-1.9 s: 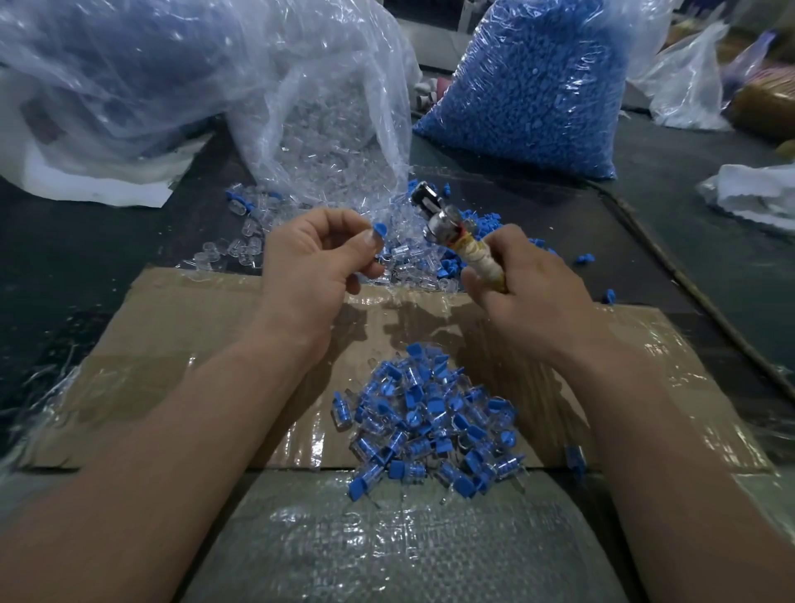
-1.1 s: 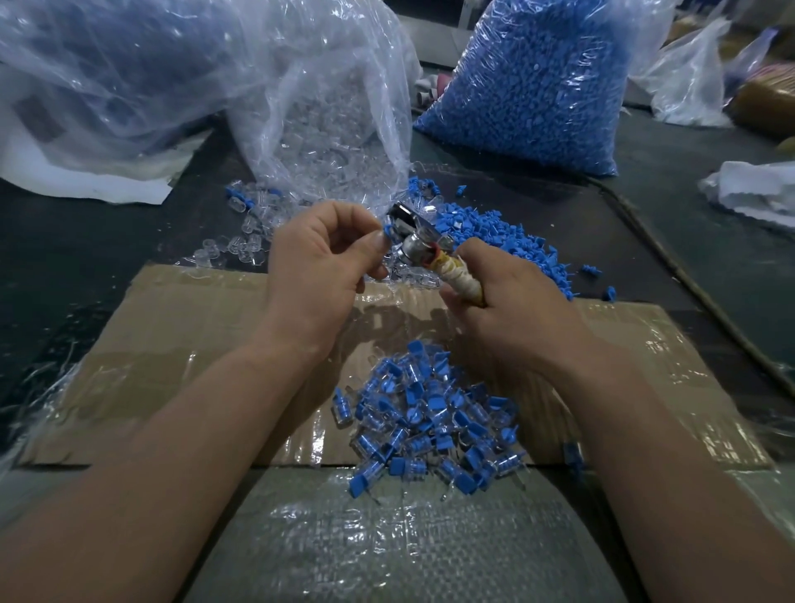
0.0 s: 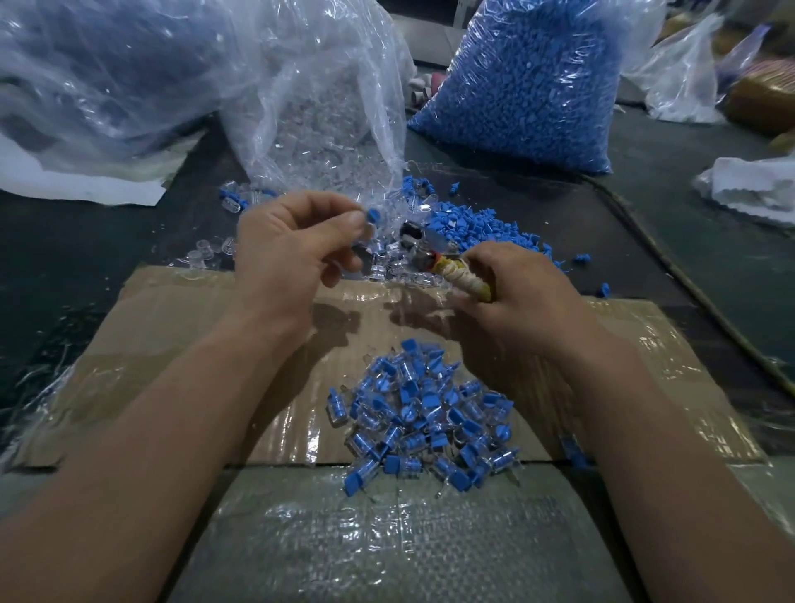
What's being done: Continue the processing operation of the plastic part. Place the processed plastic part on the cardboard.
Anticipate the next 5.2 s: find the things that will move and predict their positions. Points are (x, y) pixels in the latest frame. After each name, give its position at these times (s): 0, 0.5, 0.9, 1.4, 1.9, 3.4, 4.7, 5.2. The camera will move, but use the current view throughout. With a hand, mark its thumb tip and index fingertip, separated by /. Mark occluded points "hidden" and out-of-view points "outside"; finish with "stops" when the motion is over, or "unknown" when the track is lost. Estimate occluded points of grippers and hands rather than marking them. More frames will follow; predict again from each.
metal pliers with yellow taped handles: (445, 265) (449, 308) (437, 306) (448, 319) stops
left hand: (361, 224)/(364, 217) (437, 348)/(437, 350) (384, 236)/(393, 252) (370, 257)/(386, 274) (371, 235)/(380, 224) (411, 269)/(417, 247) (414, 282)/(415, 267) (406, 275)/(403, 268)
right hand: (445, 294)/(459, 273) (427, 340)/(432, 272) (430, 320)/(428, 276) (470, 260)/(464, 264) (479, 269)/(476, 260) (416, 269)/(424, 265) (414, 277)/(413, 234) (440, 266)/(449, 238)

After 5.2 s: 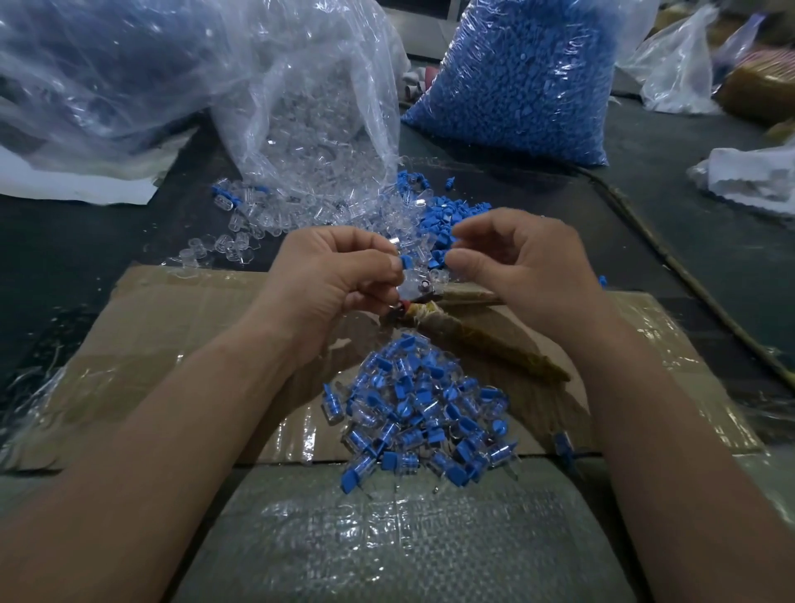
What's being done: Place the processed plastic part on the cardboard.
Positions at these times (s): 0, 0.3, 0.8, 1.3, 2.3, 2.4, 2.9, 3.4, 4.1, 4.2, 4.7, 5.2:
metal pliers with yellow taped handles: (447, 313) (445, 312) (438, 290) (444, 234) (424, 249) (423, 249) (436, 247) (454, 306) (446, 315) stops
small blue and clear plastic part: (405, 262) (403, 258) (394, 250) (375, 230) (370, 224) (368, 225) (355, 212) (441, 359) hidden hidden hidden hidden
left hand: (401, 270)/(398, 263) (401, 271)/(395, 260) (394, 263)/(387, 254) (372, 238)/(370, 232) (369, 234)/(373, 224) (366, 232)/(370, 224) (354, 217)/(353, 210) (440, 341)/(440, 336) (399, 252)/(394, 210) (403, 260)/(403, 232) (374, 249)/(383, 224) (379, 252)/(383, 281)
right hand: (435, 261)/(443, 232) (455, 353)/(447, 281) (463, 305)/(458, 297) (445, 267)/(467, 259) (428, 283)/(452, 280) (430, 284)/(452, 279) (440, 280)/(450, 264) (424, 332)/(432, 282) (494, 251)/(494, 226) (497, 261)/(503, 233) (487, 258)/(465, 240) (470, 267)/(445, 261)

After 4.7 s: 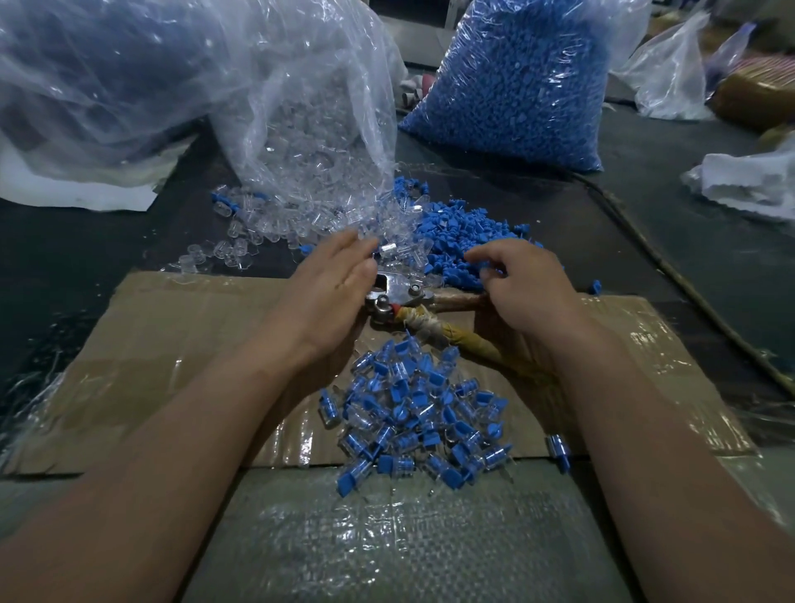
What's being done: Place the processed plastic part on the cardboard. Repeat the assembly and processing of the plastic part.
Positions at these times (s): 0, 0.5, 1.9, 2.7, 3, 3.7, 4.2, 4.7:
small blue and clear plastic part: hidden hidden hidden (454, 255) (425, 254) (408, 268) (408, 268) (412, 275)
left hand: (371, 254)/(380, 229) (375, 257)/(379, 286) (384, 257)/(390, 235) (386, 259)/(392, 246) (391, 262)/(396, 250) (404, 272)/(412, 256) (405, 272)/(402, 267) (405, 279)/(406, 271)
right hand: (483, 263)/(461, 245) (465, 272)/(441, 266) (463, 278)/(447, 270) (451, 245)/(446, 244) (422, 255)/(427, 251) (399, 273)/(415, 280) (395, 281)/(406, 259) (399, 287)/(399, 246)

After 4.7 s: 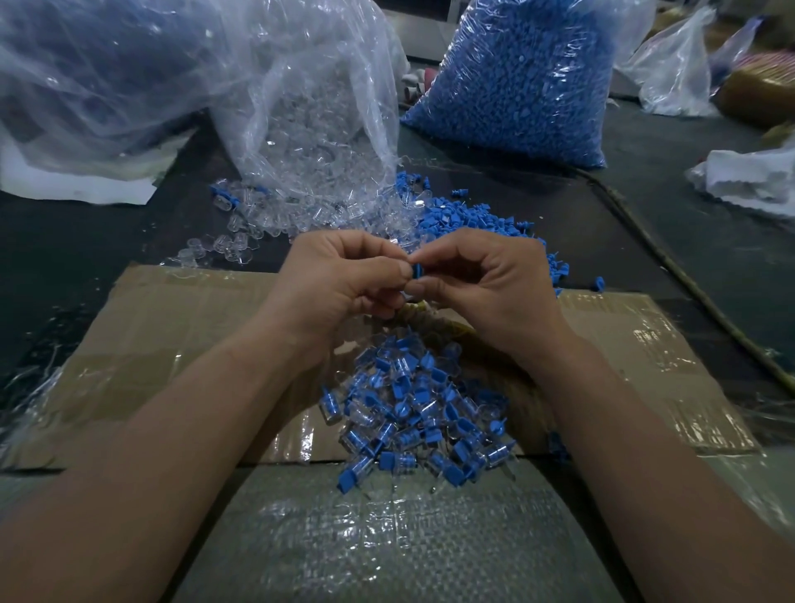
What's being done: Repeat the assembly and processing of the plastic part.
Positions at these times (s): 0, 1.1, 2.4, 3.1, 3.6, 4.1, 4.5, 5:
metal pliers with yellow taped handles: (435, 320) (435, 320) (435, 320) (434, 297) (461, 247) (435, 248) (433, 252) (434, 254)
small blue and clear plastic part: (415, 270) (415, 274) (405, 257) (394, 246) (373, 225) (376, 226) stops
left hand: (408, 275)/(409, 266) (408, 282)/(410, 273) (399, 265)/(399, 258) (391, 261)/(389, 249) (372, 237)/(367, 230) (373, 237)/(372, 228) stops
right hand: (401, 283)/(402, 241) (399, 290)/(400, 243) (451, 324)/(441, 278) (450, 310)/(439, 284) (472, 269)/(480, 255) (433, 273)/(447, 263) (431, 279)/(444, 268) (429, 278)/(445, 270)

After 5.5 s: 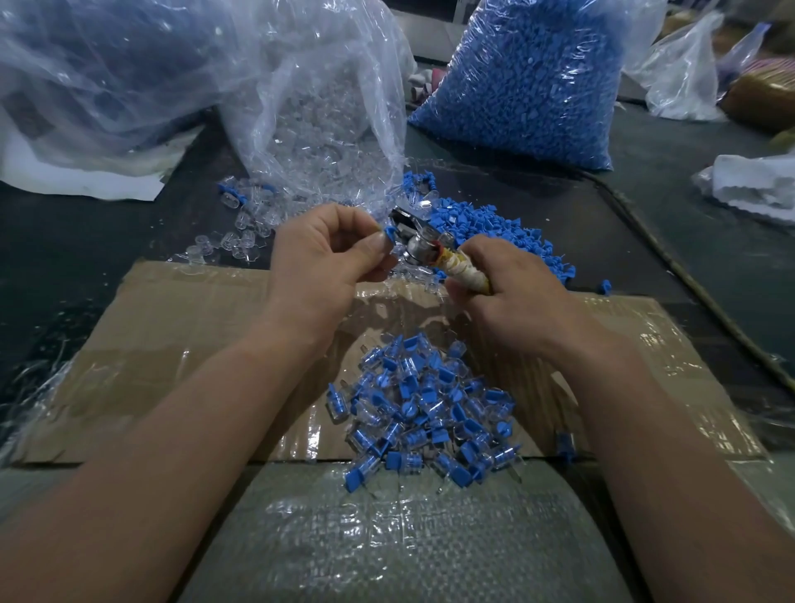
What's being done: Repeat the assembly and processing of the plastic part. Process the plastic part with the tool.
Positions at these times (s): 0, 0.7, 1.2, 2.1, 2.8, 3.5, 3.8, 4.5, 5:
metal pliers with yellow taped handles: (443, 257) (438, 256) (441, 254) (450, 311) (463, 321) stops
left hand: (385, 243)/(387, 235) (379, 241)/(383, 233) (375, 235)/(380, 228) (399, 263)/(399, 268) (326, 262)/(340, 220) (375, 268)/(395, 237) (371, 265)/(375, 236) (383, 245)/(394, 237) (387, 250)/(397, 241)
right hand: (440, 279)/(451, 274) (442, 277)/(453, 277) (447, 275)/(454, 271) (438, 351)/(448, 292) (480, 261)/(473, 253) (455, 273)/(434, 263) (459, 271)/(443, 262) (452, 271)/(439, 268) (444, 278)/(438, 276)

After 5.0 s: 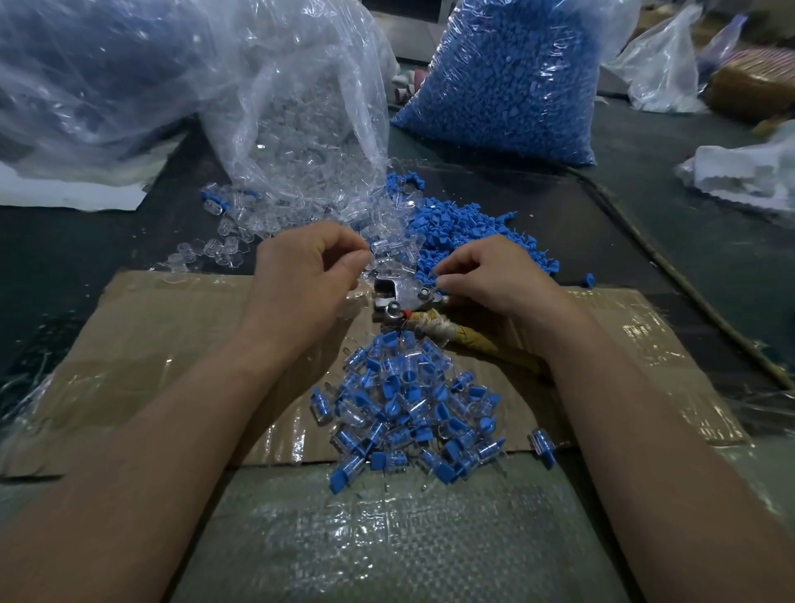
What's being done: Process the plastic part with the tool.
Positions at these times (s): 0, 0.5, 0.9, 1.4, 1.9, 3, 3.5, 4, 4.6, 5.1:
metal pliers with yellow taped handles: (442, 320) (442, 320) (442, 320) (442, 320) (442, 320) (442, 320) (438, 318) (430, 292) (422, 244) (413, 250)
small blue and clear plastic part: hidden hidden (396, 256) (398, 257) (400, 265) (400, 271) (386, 255) (370, 239) (359, 229) (362, 226)
left hand: (368, 251)/(377, 242) (367, 253)/(370, 243) (385, 258)/(387, 248) (390, 263)/(399, 251) (400, 276)/(395, 263) (394, 279)/(394, 271) (381, 262)/(379, 257) (367, 251)/(365, 240) (356, 240)/(356, 230) (360, 239)/(361, 228)
right hand: (428, 277)/(422, 275) (460, 228)/(450, 221) (399, 253)/(403, 246) (388, 264)/(403, 232) (390, 283)/(384, 233) (391, 284)/(391, 242) (454, 357)/(440, 288) (464, 306)/(450, 291) (424, 276)/(444, 263) (415, 286)/(431, 270)

